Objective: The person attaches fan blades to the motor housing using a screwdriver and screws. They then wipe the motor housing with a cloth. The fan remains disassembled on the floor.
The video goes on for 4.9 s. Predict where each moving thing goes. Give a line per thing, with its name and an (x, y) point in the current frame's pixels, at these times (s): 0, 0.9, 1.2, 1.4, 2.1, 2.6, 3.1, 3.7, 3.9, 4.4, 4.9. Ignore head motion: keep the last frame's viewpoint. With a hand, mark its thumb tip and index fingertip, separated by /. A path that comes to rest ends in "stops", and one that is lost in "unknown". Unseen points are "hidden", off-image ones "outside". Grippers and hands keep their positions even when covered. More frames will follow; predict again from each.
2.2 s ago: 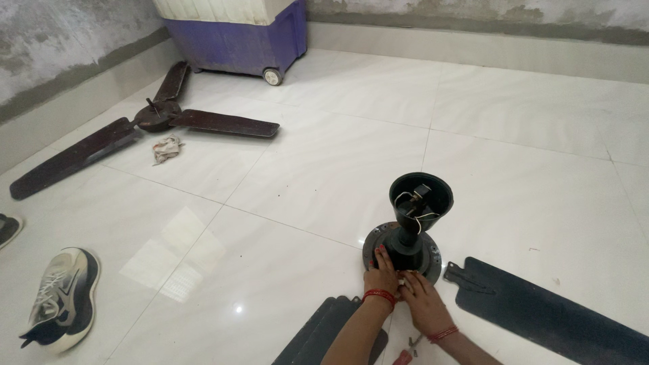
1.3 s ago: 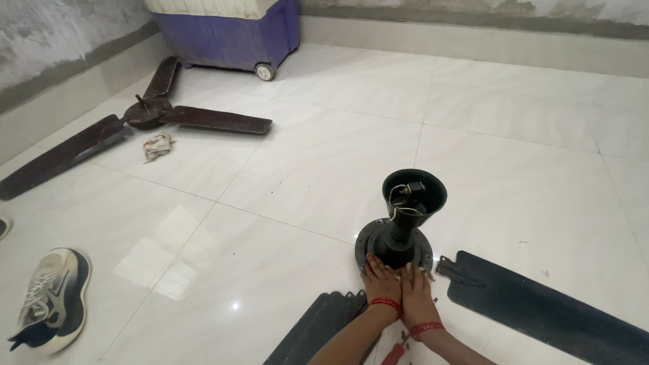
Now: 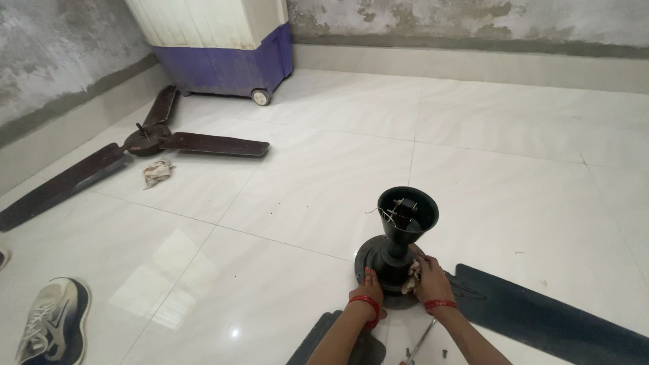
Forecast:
stained beige wiping cloth: (413, 277) (410, 284) (405, 296) (405, 301) (422, 303) (414, 281) (417, 295) (413, 275) (409, 286) (410, 290) (414, 296)
left hand: (383, 317)/(372, 268) (405, 307)/(365, 266) (389, 288)/(367, 269) (388, 304)/(366, 272) (400, 296)/(367, 270) (396, 315)/(365, 265) (414, 305)/(374, 276) (400, 323)/(367, 273) (397, 308)/(365, 268) (401, 316)/(364, 267) (400, 297)/(370, 279)
right hand: (419, 276)/(418, 252) (418, 297)/(420, 269) (406, 323)/(395, 294) (432, 302)/(411, 286) (400, 325)/(406, 287) (422, 287)/(420, 263) (411, 307)/(418, 278) (415, 276)/(414, 254) (416, 292)/(418, 266) (416, 302)/(419, 269) (404, 307)/(408, 278)

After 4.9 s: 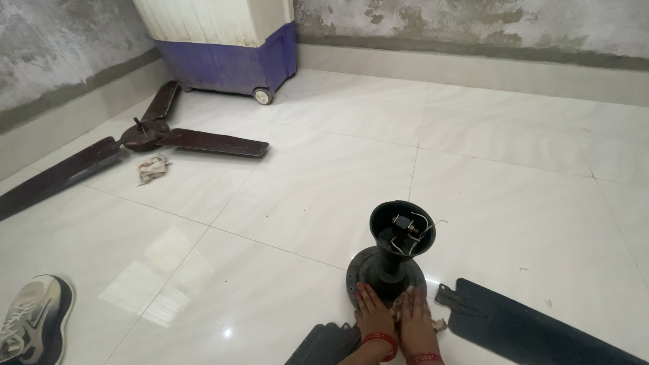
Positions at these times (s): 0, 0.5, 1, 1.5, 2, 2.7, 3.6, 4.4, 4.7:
stained beige wiping cloth: (411, 308) (415, 279) (411, 312) (432, 279) (410, 310) (425, 289) (425, 285) (418, 278) (400, 296)
left hand: (396, 309)/(366, 288) (397, 336)/(361, 278) (407, 330)/(362, 286) (390, 327)/(364, 272) (405, 311)/(365, 270) (396, 332)/(359, 291) (389, 331)/(354, 276) (403, 331)/(360, 280) (396, 316)/(360, 271)
right hand: (400, 320)/(406, 289) (427, 283)/(416, 261) (411, 321)/(409, 296) (420, 274)/(413, 256) (406, 326)/(407, 301) (416, 301)/(413, 273) (414, 298)/(408, 272) (421, 278)/(417, 268) (401, 303)/(396, 286)

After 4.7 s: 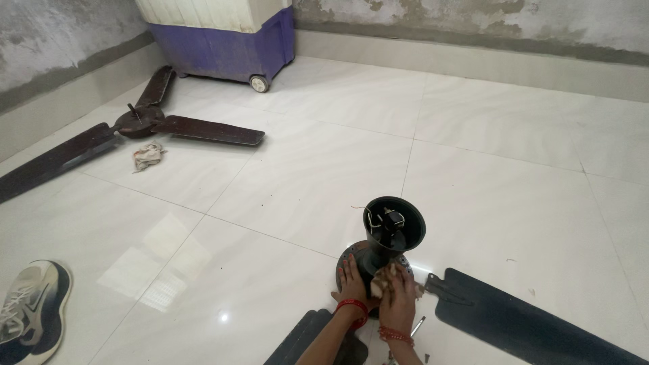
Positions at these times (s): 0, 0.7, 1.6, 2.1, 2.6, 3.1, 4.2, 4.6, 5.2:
stained beige wiping cloth: (387, 281) (402, 279) (373, 305) (401, 274) (362, 259) (386, 285) (364, 249) (373, 290) (407, 288)
left hand: (385, 301)/(351, 258) (379, 297)/(352, 257) (371, 302)/(348, 260) (366, 340)/(361, 297) (376, 348)/(370, 308) (383, 349)/(375, 322) (366, 340)/(367, 319) (372, 348)/(374, 325) (372, 339)/(379, 315)
right hand: (389, 288)/(384, 271) (408, 273)/(403, 262) (383, 311)/(382, 294) (377, 305)/(366, 282) (352, 269)/(351, 252) (387, 305)/(361, 292) (350, 260)/(354, 246) (361, 307)/(348, 294) (406, 299)/(398, 294)

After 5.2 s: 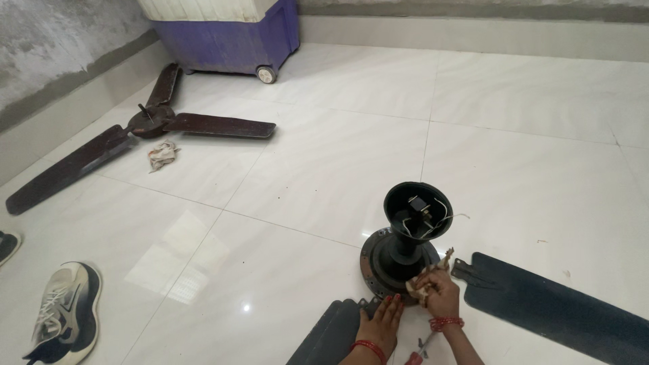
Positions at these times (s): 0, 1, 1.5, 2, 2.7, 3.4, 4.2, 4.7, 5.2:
stained beige wiping cloth: (430, 278) (433, 267) (446, 265) (426, 277) (430, 275) (452, 253) (437, 301) (450, 284) (461, 281)
left hand: (396, 331)/(402, 306) (368, 331)/(382, 294) (361, 305)/(368, 272) (381, 336)/(388, 286) (379, 321)/(384, 283) (384, 331)/(396, 299) (373, 307)/(384, 281) (372, 306)/(381, 281) (388, 310)/(401, 285)
right hand: (429, 288)/(421, 284) (433, 277)/(437, 268) (432, 264)/(432, 246) (427, 288)/(431, 275) (436, 283)/(436, 270) (432, 251)/(429, 245) (420, 295)/(427, 295) (433, 284)/(435, 260) (437, 277)/(437, 253)

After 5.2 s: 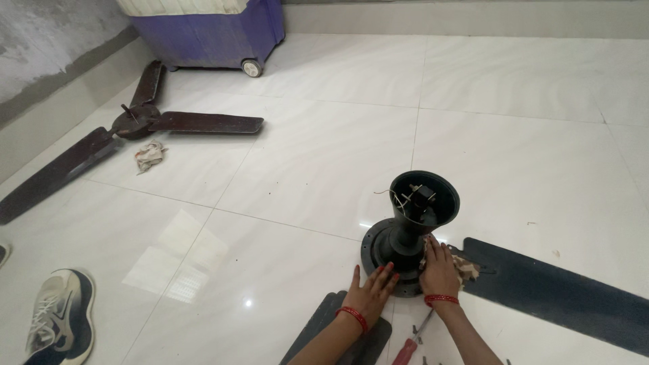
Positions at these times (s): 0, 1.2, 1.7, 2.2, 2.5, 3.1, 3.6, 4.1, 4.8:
stained beige wiping cloth: (454, 266) (443, 286) (435, 289) (427, 285) (436, 268) (411, 282) (410, 253) (419, 254) (419, 270)
left hand: (384, 299)/(395, 273) (385, 293)/(382, 275) (388, 306)/(400, 280) (388, 310)/(400, 287) (387, 319)/(397, 287) (389, 309)/(401, 284) (389, 302)/(399, 278) (382, 306)/(395, 281) (380, 295)/(399, 279)
right hand: (430, 264)/(429, 240) (426, 282)/(427, 259) (422, 294)/(421, 269) (430, 276)/(427, 256) (437, 243)/(435, 236) (422, 303)/(423, 268) (405, 269)/(388, 251) (416, 282)/(396, 267) (431, 281)/(427, 254)

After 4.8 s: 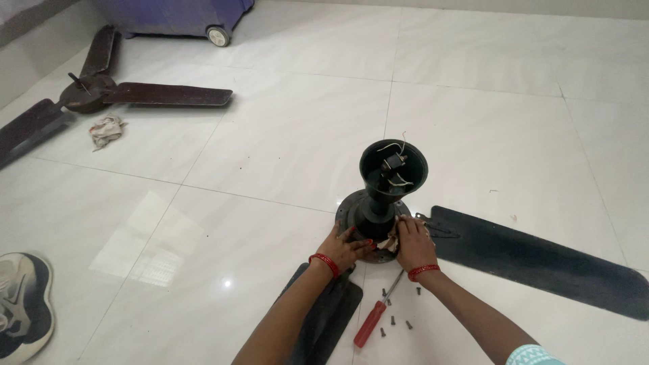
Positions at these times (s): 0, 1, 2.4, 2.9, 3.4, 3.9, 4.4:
stained beige wiping cloth: (392, 237) (399, 241) (400, 210) (394, 253) (403, 238) (403, 249) (421, 242)
left hand: (355, 262)/(373, 247) (366, 268)/(380, 249) (369, 261)/(375, 245) (363, 267)/(370, 256) (342, 261)/(358, 251) (359, 279)/(380, 265) (354, 268)/(369, 254)
right hand: (403, 247)/(400, 222) (402, 250)/(408, 232) (403, 206)/(402, 198) (377, 269)/(390, 244) (414, 243)/(407, 231) (393, 267)/(396, 235) (404, 254)/(403, 219)

